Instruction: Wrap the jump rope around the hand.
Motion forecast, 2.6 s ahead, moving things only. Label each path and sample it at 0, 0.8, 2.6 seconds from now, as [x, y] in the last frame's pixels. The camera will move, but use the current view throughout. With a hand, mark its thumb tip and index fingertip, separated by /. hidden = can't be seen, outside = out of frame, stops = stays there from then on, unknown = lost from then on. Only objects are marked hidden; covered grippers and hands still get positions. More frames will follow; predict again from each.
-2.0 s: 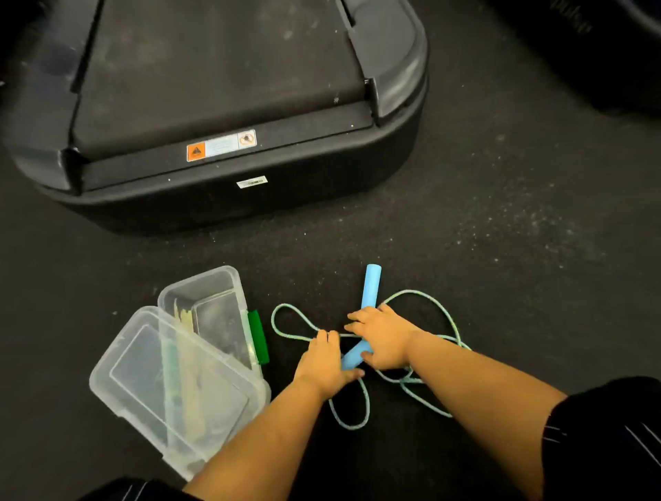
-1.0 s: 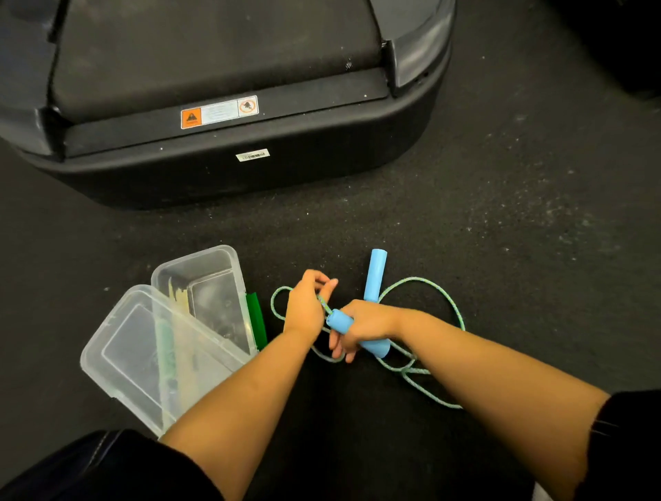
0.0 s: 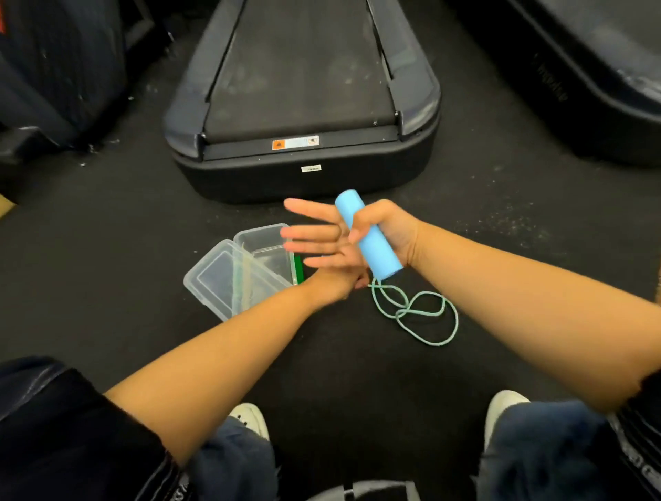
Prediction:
green jump rope with blue handles: [377, 253] [410, 372] [423, 252]
left hand: [370, 258]/[373, 279] [380, 380]/[351, 384] [397, 289]/[404, 313]
right hand: [352, 246]/[283, 218] [384, 388]/[320, 365] [414, 271]/[321, 187]

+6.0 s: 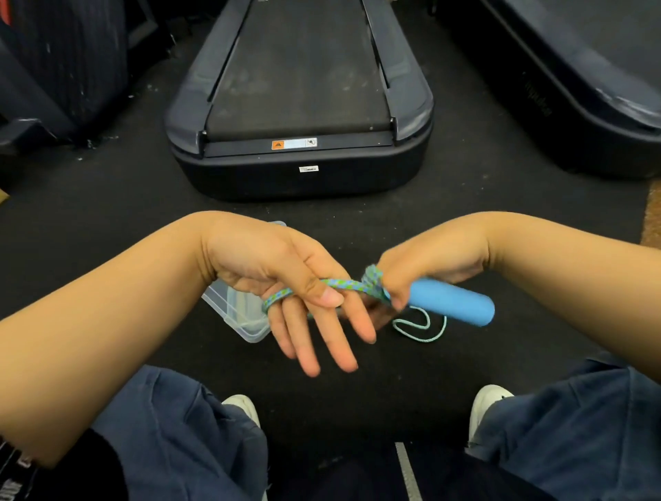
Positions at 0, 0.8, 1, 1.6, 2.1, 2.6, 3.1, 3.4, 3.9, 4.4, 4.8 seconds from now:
green jump rope with blue handles: [380, 286] [386, 246] [381, 233] [387, 231] [385, 259] [391, 268] [387, 245] [378, 244] [408, 216] [406, 230] [390, 276]
left hand: [320, 282]/[343, 308] [210, 198]/[147, 156] [356, 292]/[389, 289] [360, 283]/[379, 297] [342, 285]/[363, 303] [355, 210]/[332, 254] [354, 226]/[355, 262] [367, 263]/[367, 295] [396, 278]/[386, 314] [401, 278]/[390, 320] [361, 266]/[347, 293]
right hand: [412, 313]/[388, 334] [394, 225]/[287, 201] [399, 201]/[304, 151] [410, 190]/[335, 166] [396, 281]/[382, 284] [409, 284]/[393, 324] [398, 232]/[325, 234] [391, 236]/[303, 212] [421, 198]/[359, 175] [411, 233]/[353, 202] [425, 305]/[389, 333]

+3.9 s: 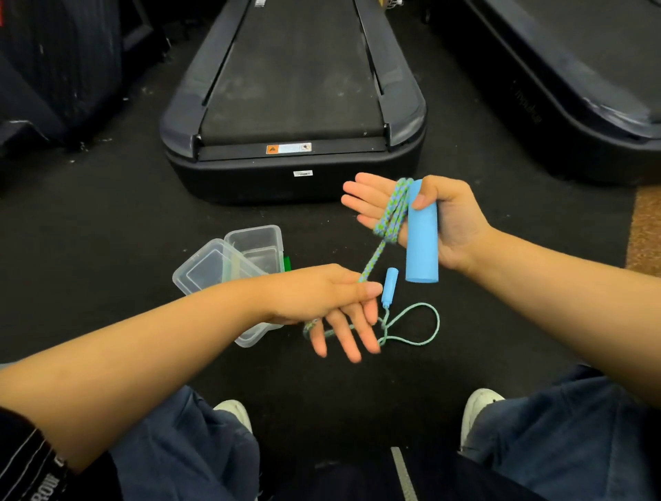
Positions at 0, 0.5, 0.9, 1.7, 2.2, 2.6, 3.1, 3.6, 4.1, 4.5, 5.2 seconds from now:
green jump rope with blue handles: [398, 222] [395, 236] [379, 281] [371, 242] [392, 222] [403, 231] [378, 258] [378, 258] [386, 220] [381, 189] [409, 179]
left hand: [386, 283]/[375, 319] [389, 283]/[378, 325] [350, 271]/[335, 298] [329, 243]/[340, 288] [380, 268]/[382, 297] [383, 284]/[383, 310] [366, 271]/[364, 295] [357, 237]/[349, 264] [330, 217]/[328, 242] [355, 216]/[352, 253] [364, 239]/[356, 276]
right hand: [409, 205]/[350, 181] [400, 239]/[344, 207] [414, 310]/[378, 338] [394, 248]/[325, 246] [411, 201]/[336, 175] [410, 210]/[347, 198] [383, 293]/[392, 292] [408, 286]/[378, 313] [427, 205]/[354, 213] [396, 163]/[312, 144] [415, 164]/[371, 142]

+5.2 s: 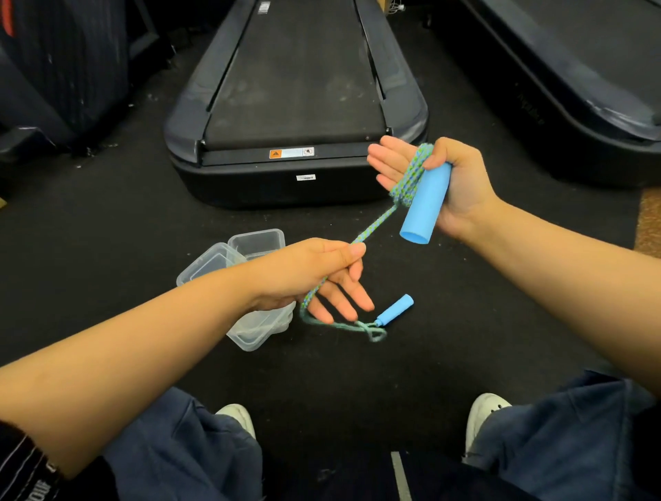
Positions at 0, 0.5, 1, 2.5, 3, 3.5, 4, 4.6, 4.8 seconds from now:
green jump rope with blue handles: [411, 184] [373, 232] [369, 276] [401, 185] [395, 208] [388, 274] [382, 264] [365, 201] [379, 180]
left hand: [367, 243]/[358, 280] [361, 238]/[347, 275] [363, 287]/[343, 316] [379, 268]/[386, 300] [375, 275]/[375, 306] [370, 277]/[352, 301] [355, 227]/[354, 251] [360, 236]/[373, 260] [371, 246]/[379, 275]
right hand: [417, 169]/[374, 147] [388, 256]/[351, 262] [393, 304]/[379, 327] [423, 172]/[351, 137] [405, 235]/[337, 200] [414, 303]/[404, 325] [424, 288]/[400, 322] [381, 175]/[297, 174] [394, 153]/[322, 144]

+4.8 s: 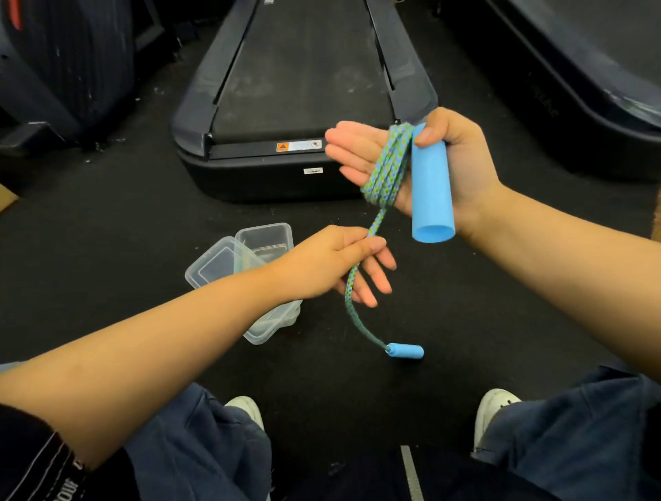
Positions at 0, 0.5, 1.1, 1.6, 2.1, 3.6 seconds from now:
green jump rope with blue handles: [393, 171] [406, 171] [381, 233] [388, 260] [384, 206] [386, 270]
left hand: [383, 239]/[391, 268] [390, 242]/[396, 272] [378, 247]/[363, 268] [372, 219]/[355, 240] [376, 220]/[371, 229] [382, 265]/[355, 281]
right hand: [408, 142]/[334, 134] [415, 148]/[359, 139] [388, 273]/[376, 286] [419, 292]/[407, 307] [402, 205]/[354, 219] [411, 293]/[365, 316]

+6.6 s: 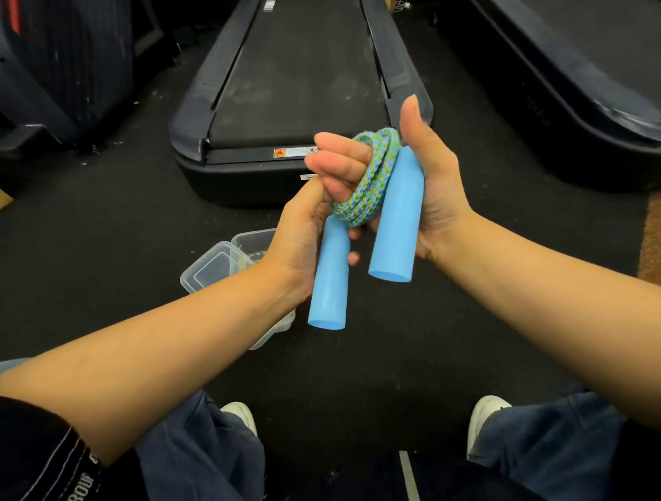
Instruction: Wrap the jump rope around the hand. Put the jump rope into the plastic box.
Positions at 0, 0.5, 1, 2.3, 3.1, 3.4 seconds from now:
green jump rope with blue handles: [370, 201] [332, 200] [320, 220] [259, 250] [261, 264] [260, 263]
right hand: [391, 106]/[317, 154] [351, 137]/[322, 168] [325, 197]/[322, 187] [251, 236]/[254, 227] [247, 254]/[243, 254] [247, 256]/[246, 254]

